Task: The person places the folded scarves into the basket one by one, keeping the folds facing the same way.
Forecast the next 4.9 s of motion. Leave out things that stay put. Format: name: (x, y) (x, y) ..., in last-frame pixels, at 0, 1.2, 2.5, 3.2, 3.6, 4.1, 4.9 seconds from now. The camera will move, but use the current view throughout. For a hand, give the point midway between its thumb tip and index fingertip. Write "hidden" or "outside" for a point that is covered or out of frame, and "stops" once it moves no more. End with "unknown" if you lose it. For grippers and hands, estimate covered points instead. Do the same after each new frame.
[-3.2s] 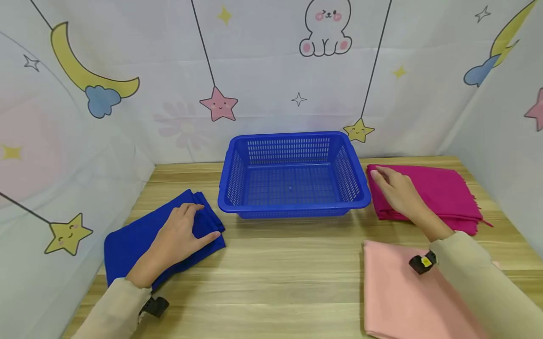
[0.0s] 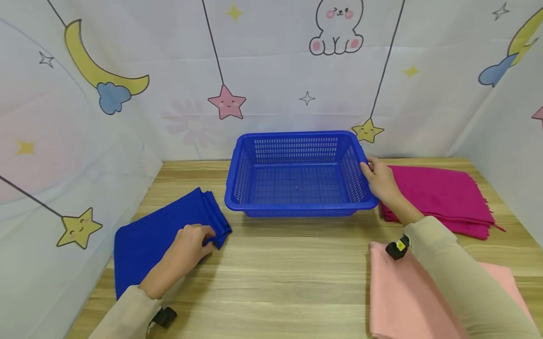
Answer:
folded blue scarf: (169, 240) (170, 243) (173, 250) stops
left hand: (210, 238) (211, 245) (212, 260) (213, 262) (212, 264) stops

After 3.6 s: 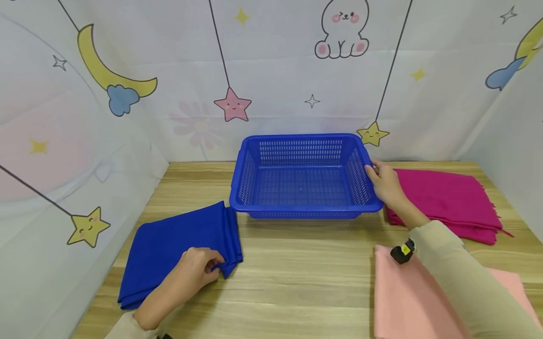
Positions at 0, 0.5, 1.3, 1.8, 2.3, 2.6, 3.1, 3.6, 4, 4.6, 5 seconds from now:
folded blue scarf: (179, 250) (180, 250) (181, 252) (184, 254) (187, 258) (189, 259) (191, 263) (195, 267) (201, 269) (208, 272) (211, 272)
left hand: (216, 264) (217, 264) (218, 267) (221, 271) (225, 277) (226, 278) (230, 284) (234, 291) (241, 295) (250, 297) (253, 296)

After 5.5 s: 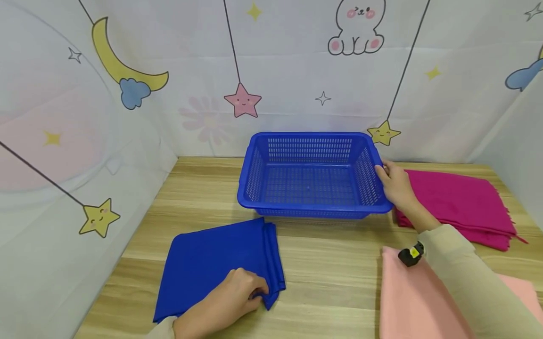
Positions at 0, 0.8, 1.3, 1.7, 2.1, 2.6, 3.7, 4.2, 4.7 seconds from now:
folded blue scarf: (221, 268) (227, 271) (231, 272) (238, 273) (239, 273) (244, 275) (256, 278) (263, 281) (267, 283)
left hand: (260, 293) (267, 296) (272, 299) (279, 301) (280, 302) (285, 303) (298, 309) (305, 315) (310, 320)

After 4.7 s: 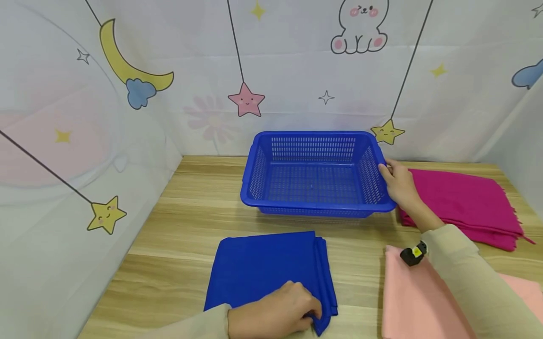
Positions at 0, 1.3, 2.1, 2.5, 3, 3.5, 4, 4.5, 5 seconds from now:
left hand: (312, 317) (314, 327) (301, 300) (286, 283) (269, 262) (253, 248) (239, 238) (231, 235) (227, 236)
right hand: (375, 161) (374, 162) (378, 163) (389, 176) (393, 196) (385, 216) (365, 233) (349, 244) (329, 258)

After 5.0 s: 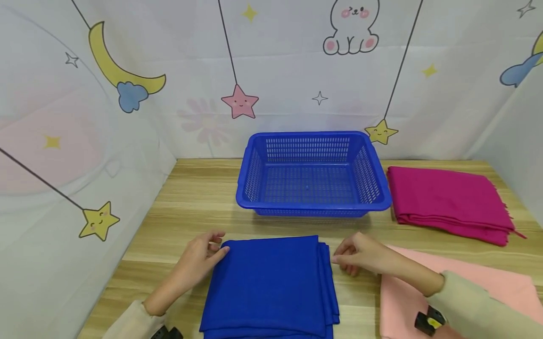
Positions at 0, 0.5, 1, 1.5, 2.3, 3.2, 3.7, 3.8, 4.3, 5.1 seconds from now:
left hand: (223, 239) (221, 242) (222, 245) (222, 245) (222, 246) (221, 250) (225, 261) stops
right hand: (326, 259) (319, 264) (321, 266) (317, 262) (317, 264) (322, 269) (319, 270) (319, 270) (307, 271) (310, 272)

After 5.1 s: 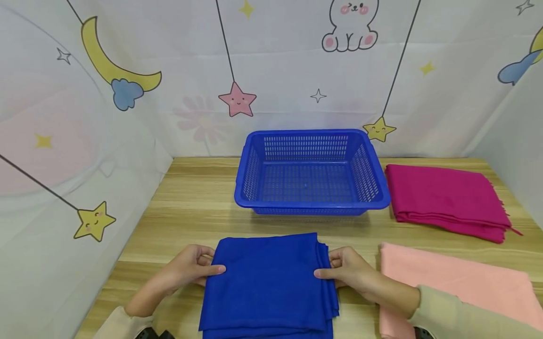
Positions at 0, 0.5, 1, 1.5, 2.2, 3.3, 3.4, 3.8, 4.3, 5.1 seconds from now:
folded blue scarf: (269, 284) (270, 285) (271, 283) (274, 281) (277, 279) (284, 271) (284, 270) (287, 264) (291, 258) (298, 246)
left hand: (223, 263) (223, 261) (223, 258) (224, 255) (225, 252) (227, 242) (227, 241) (228, 237) (231, 231) (237, 220)
right hand: (310, 271) (315, 271) (313, 269) (315, 267) (320, 264) (335, 256) (335, 255) (339, 250) (357, 241) (366, 225)

